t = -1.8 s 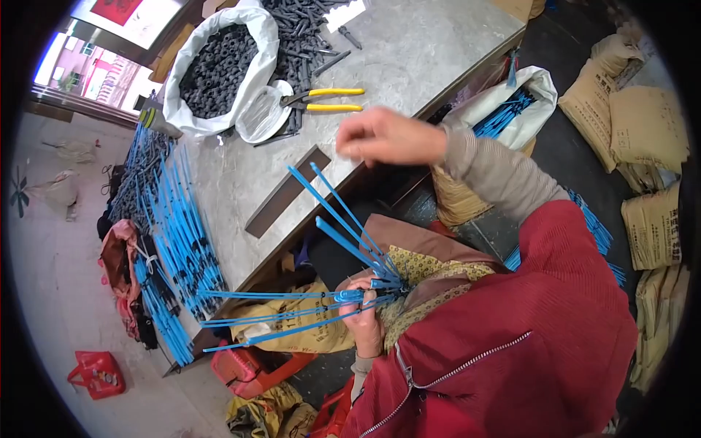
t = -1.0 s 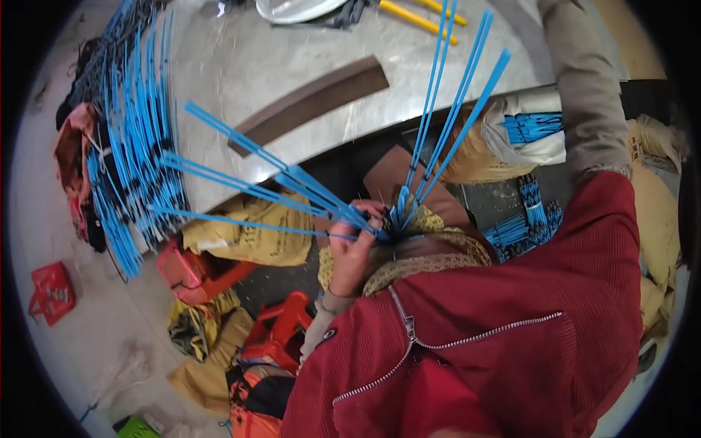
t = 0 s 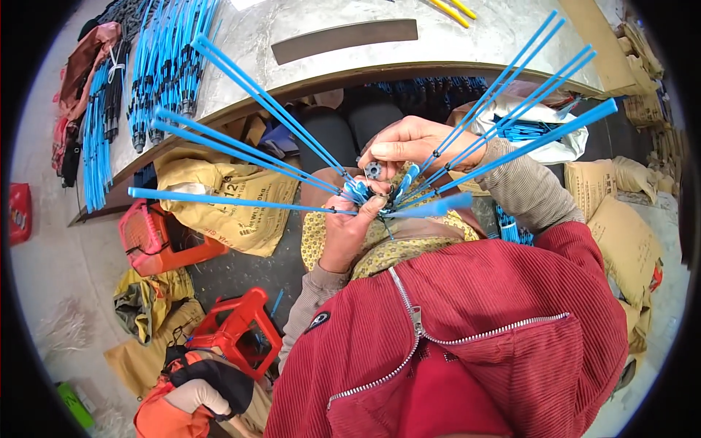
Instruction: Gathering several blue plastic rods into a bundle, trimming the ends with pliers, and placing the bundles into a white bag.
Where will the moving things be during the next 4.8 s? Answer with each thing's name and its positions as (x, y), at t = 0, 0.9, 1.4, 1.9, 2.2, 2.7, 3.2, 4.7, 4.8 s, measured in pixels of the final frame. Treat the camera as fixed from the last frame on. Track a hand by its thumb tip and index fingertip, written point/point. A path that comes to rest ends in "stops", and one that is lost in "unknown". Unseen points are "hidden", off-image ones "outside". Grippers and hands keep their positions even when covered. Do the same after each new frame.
bundle of blue umbrella ribs: (377, 193) (380, 193) (383, 195) (380, 192) (373, 183) (361, 182) (340, 185) (334, 189) (334, 189)
dark gray plastic umbrella runner: (375, 171) (384, 181) (387, 184) (383, 183) (372, 178) (365, 172) (342, 173) stops
left hand: (381, 197)/(381, 192) (384, 197)/(376, 187) (390, 198)/(375, 182) (389, 195)/(372, 174) (379, 190)/(370, 169) (365, 184)/(358, 165) (345, 182)/(341, 170) (340, 186)/(331, 172) (340, 185)/(331, 172)
right hand: (375, 155)/(365, 168) (388, 183)/(380, 177) (392, 185)/(384, 183) (392, 187)/(386, 182) (381, 177)/(388, 169) (367, 166)/(379, 158) (380, 153)/(383, 149) (356, 181)/(351, 163) (356, 182)/(350, 163)

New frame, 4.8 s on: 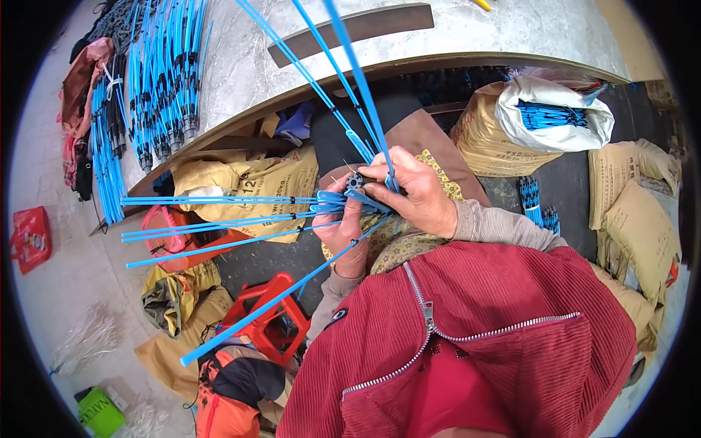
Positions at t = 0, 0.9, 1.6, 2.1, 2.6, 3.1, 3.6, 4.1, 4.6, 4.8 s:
bundle of blue umbrella ribs: (350, 197) (364, 195) (361, 165) (345, 146) (342, 143) (338, 149) (342, 139) (333, 139) (328, 137) (327, 140)
dark gray plastic umbrella runner: (355, 181) (372, 184) (373, 155) (352, 138) (346, 137) (343, 145) (346, 134) (336, 135) (329, 135) (330, 138)
left hand: (357, 193)/(347, 177) (375, 192)/(348, 171) (383, 173)/(349, 119) (358, 154)/(303, 113) (342, 161)/(317, 154) (333, 164)/(325, 157) (339, 152)/(330, 144) (331, 154)/(316, 139) (330, 156)/(312, 134) (335, 157)/(309, 134)
right hand: (374, 189)/(366, 170) (385, 188)/(371, 175) (377, 175)/(371, 148) (353, 156)/(351, 124) (347, 154)/(348, 121) (345, 162)/(345, 127) (342, 152)/(340, 115) (336, 153)/(331, 116) (331, 154)/(325, 116) (331, 157)/(325, 118)

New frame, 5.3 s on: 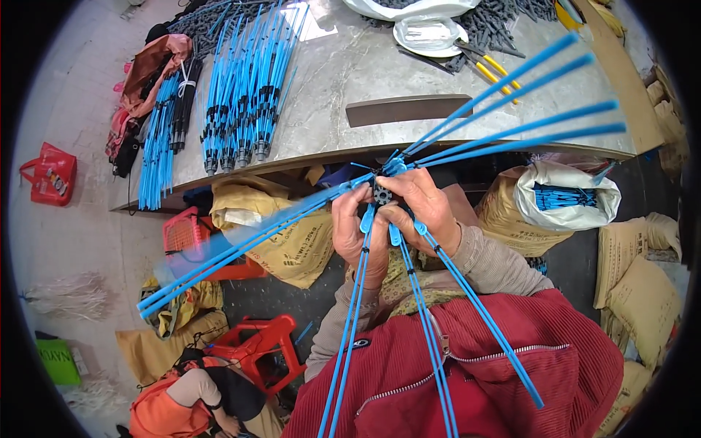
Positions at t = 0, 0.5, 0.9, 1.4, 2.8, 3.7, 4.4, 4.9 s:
bundle of blue umbrella ribs: (379, 195) (373, 191) (341, 179) (362, 215) (390, 239) (392, 234) stops
dark gray plastic umbrella runner: (382, 194) (377, 191) (352, 173) hidden (401, 240) (401, 236) (404, 235) (398, 238)
left hand: (383, 210)/(365, 188) (385, 199)/(370, 181) (363, 185)/(353, 165) (381, 230)/(382, 208) (397, 249)/(404, 228) (399, 253)/(392, 232) (403, 250)/(399, 229) (399, 248)/(393, 231)
right hand: (382, 212)/(383, 179) (375, 227)/(382, 176) (386, 237)/(383, 174) (407, 208)/(399, 213) (410, 250)/(401, 240) (412, 244)/(403, 233) (416, 247)/(406, 236) (410, 246)/(399, 238)

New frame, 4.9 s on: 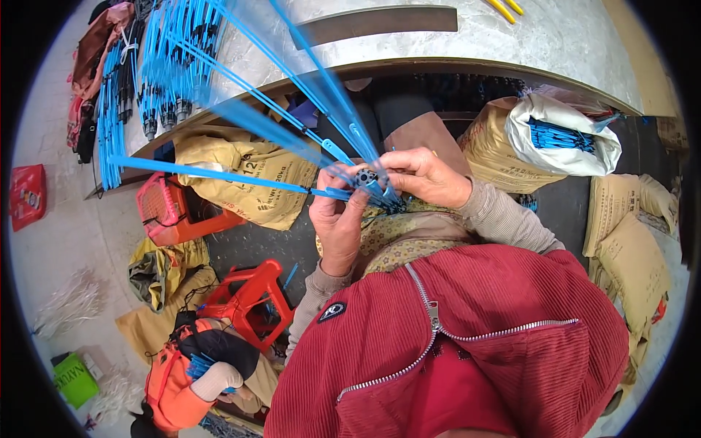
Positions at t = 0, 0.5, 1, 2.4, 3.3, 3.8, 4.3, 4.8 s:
bundle of blue umbrella ribs: (353, 173) (358, 183) (361, 177) (354, 157) (428, 190) (434, 189) (367, 173) (346, 178)
dark gray plastic umbrella runner: (366, 177) (368, 184) (373, 181) hidden hidden (416, 193) (380, 180) (361, 183)
yellow-handled pliers: (498, 4) hidden hidden outside hidden hidden (436, 189) (422, 189)
left hand: (368, 190)/(360, 169) (376, 194)/(368, 176) (377, 188)/(372, 173) (374, 187)/(372, 163) (419, 199)/(409, 175) (421, 204)/(414, 176) (386, 189)/(379, 163) (367, 188)/(355, 162)
right hand: (381, 187)/(369, 177) (383, 187)/(378, 179) (392, 190)/(382, 177) outside (475, 216)/(459, 190) (469, 217)/(453, 189) (440, 206)/(437, 181) (419, 203)/(422, 182)

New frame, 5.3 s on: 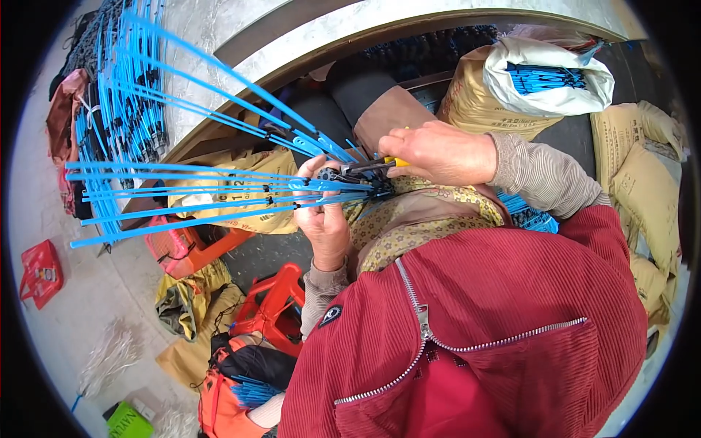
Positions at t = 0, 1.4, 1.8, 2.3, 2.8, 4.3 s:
bundle of blue umbrella ribs: (309, 173) (298, 167) (319, 172) (314, 148) (306, 159) (307, 155)
dark gray plastic umbrella runner: (328, 175) hidden (345, 173) hidden hidden (325, 155)
yellow-handled pliers: (388, 163) (373, 141) (413, 170) (369, 123) (366, 138) (386, 163)
left hand: (335, 181)/(316, 158) (324, 174)/(310, 157) (345, 180)/(329, 158) (332, 172)/(311, 140) (340, 164)/(319, 154) (340, 168)/(322, 152)
right hand: (395, 180)/(394, 156) (385, 162)/(351, 140) (408, 204)/(417, 177) (384, 139)/(355, 121) (384, 158)/(359, 129) (394, 187)/(388, 158)

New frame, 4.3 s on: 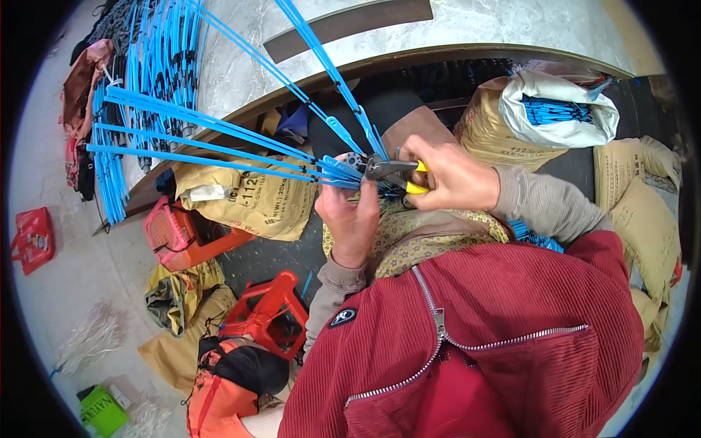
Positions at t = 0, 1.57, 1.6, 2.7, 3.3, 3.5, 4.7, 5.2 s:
bundle of blue umbrella ribs: (337, 159) (334, 146) (333, 147) (312, 150) (316, 147) (320, 148) (336, 146) (328, 138)
dark gray plastic umbrella runner: (355, 161) (351, 151) (350, 151) (328, 151) (330, 152) (332, 154) (351, 151) (342, 143)
yellow-handled pliers: (412, 175) (411, 165) (409, 165) (414, 192) (400, 174) (398, 174) (410, 174) (404, 150)
left hand: (367, 175)/(352, 158) (365, 162)/(349, 144) (364, 162)/(347, 144) (344, 158)/(324, 147) (346, 161)/(326, 144) (345, 163)/(326, 145) (362, 165)/(348, 145) (356, 157)/(337, 139)
right hand: (417, 198)/(415, 170) (415, 175)/(418, 158) (414, 166)/(417, 152) (423, 205)/(404, 183) (398, 189)/(392, 181) (398, 192)/(392, 183) (410, 209)/(411, 187) (414, 166)/(401, 126)

